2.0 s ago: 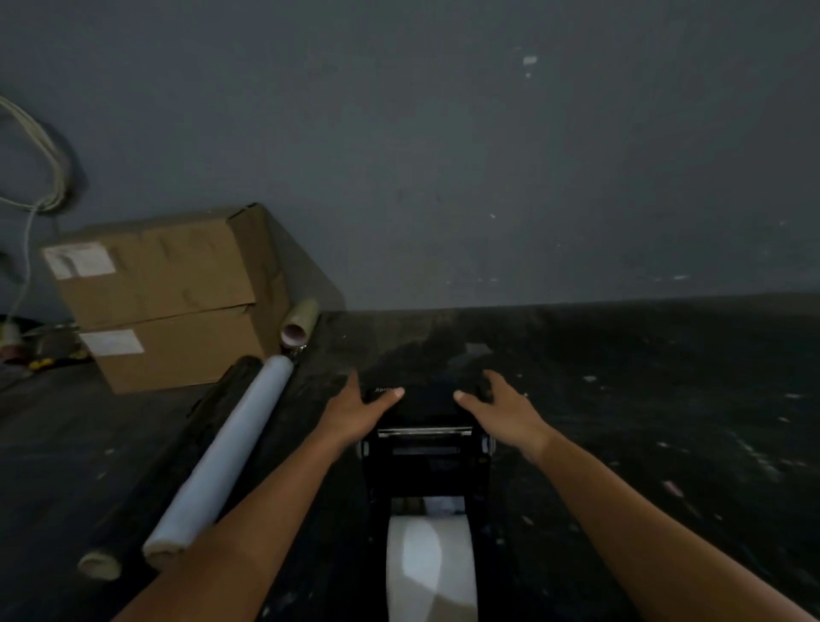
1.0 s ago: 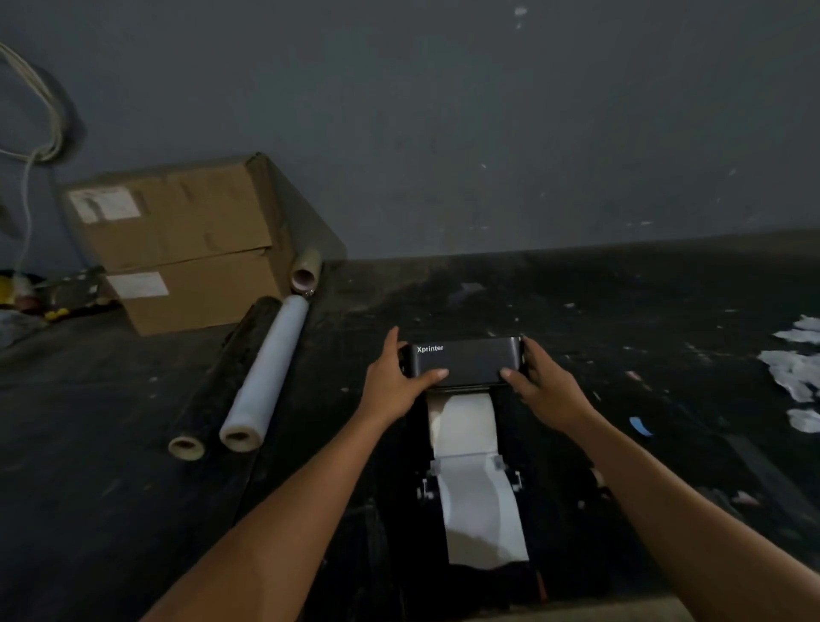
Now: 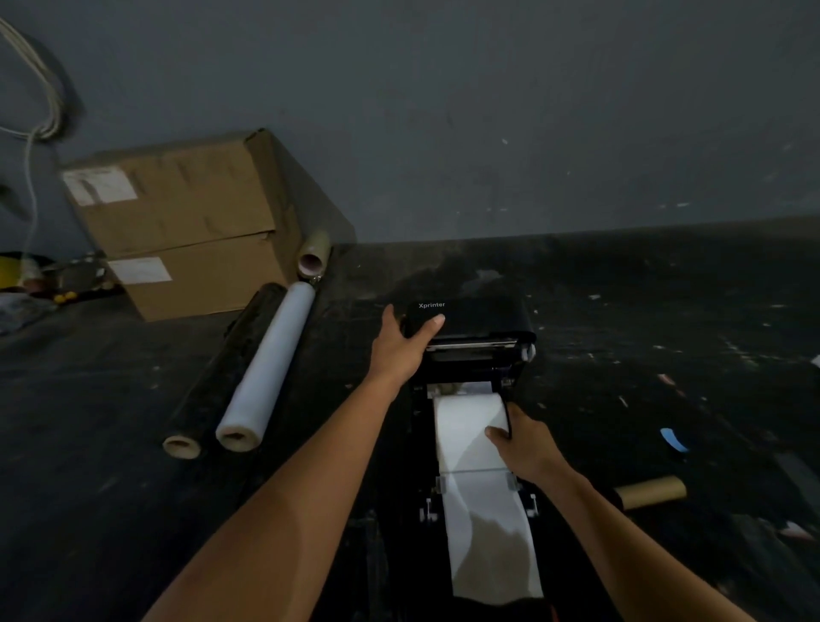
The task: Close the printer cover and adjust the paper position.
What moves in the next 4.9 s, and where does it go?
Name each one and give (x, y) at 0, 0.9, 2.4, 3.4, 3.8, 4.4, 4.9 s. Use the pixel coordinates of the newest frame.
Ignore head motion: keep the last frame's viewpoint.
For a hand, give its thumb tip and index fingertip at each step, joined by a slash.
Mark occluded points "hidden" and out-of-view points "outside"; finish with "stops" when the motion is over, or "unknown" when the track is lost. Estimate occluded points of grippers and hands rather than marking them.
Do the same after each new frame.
black label printer cover: (470, 333) (475, 358) (464, 331) stops
left hand: (448, 311)/(404, 299) (450, 369)/(396, 323) (421, 436)/(412, 394) (422, 434)/(415, 394) (426, 431)/(420, 393) (424, 423)/(417, 376) (429, 423)/(417, 378)
right hand: (489, 425)/(499, 408) (557, 339)/(549, 325) (520, 372)/(521, 359) (513, 420)/(507, 392) (511, 422)/(506, 404) (519, 421)/(502, 400) (516, 414)/(510, 391)

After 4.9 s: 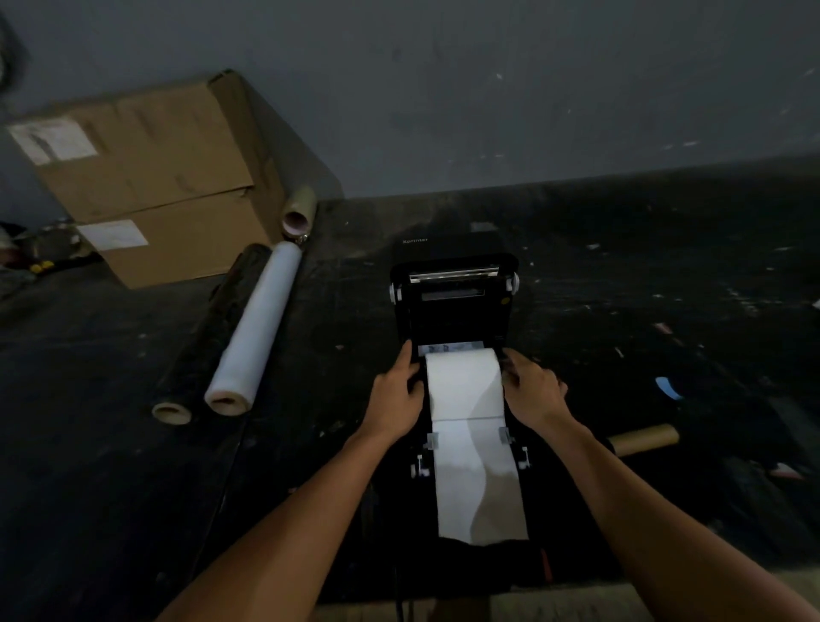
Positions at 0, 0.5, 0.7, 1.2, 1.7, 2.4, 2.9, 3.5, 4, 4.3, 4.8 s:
black label printer cover: (454, 286) (454, 286) (454, 286) (454, 286) (454, 283) (472, 340) (467, 397) stops
white label paper roll: (464, 386) (465, 381) (467, 383) (468, 383) (488, 562) stops
left hand: (419, 381)/(406, 336) (423, 360)/(416, 338) (425, 355)/(413, 344) (423, 358)/(410, 343) (384, 254)/(360, 252) (408, 324)/(381, 325) (427, 427)/(387, 407) (425, 423)/(387, 410) (425, 425)/(382, 410) (424, 423)/(381, 409) (419, 422)/(379, 410)
right hand: (508, 369)/(503, 346) (499, 358)/(492, 365) (504, 357)/(496, 355) (496, 351)/(494, 352) (510, 241)/(518, 242) (516, 358)/(543, 321) (530, 432)/(557, 405) (531, 427)/(551, 405) (535, 425)/(541, 404) stops

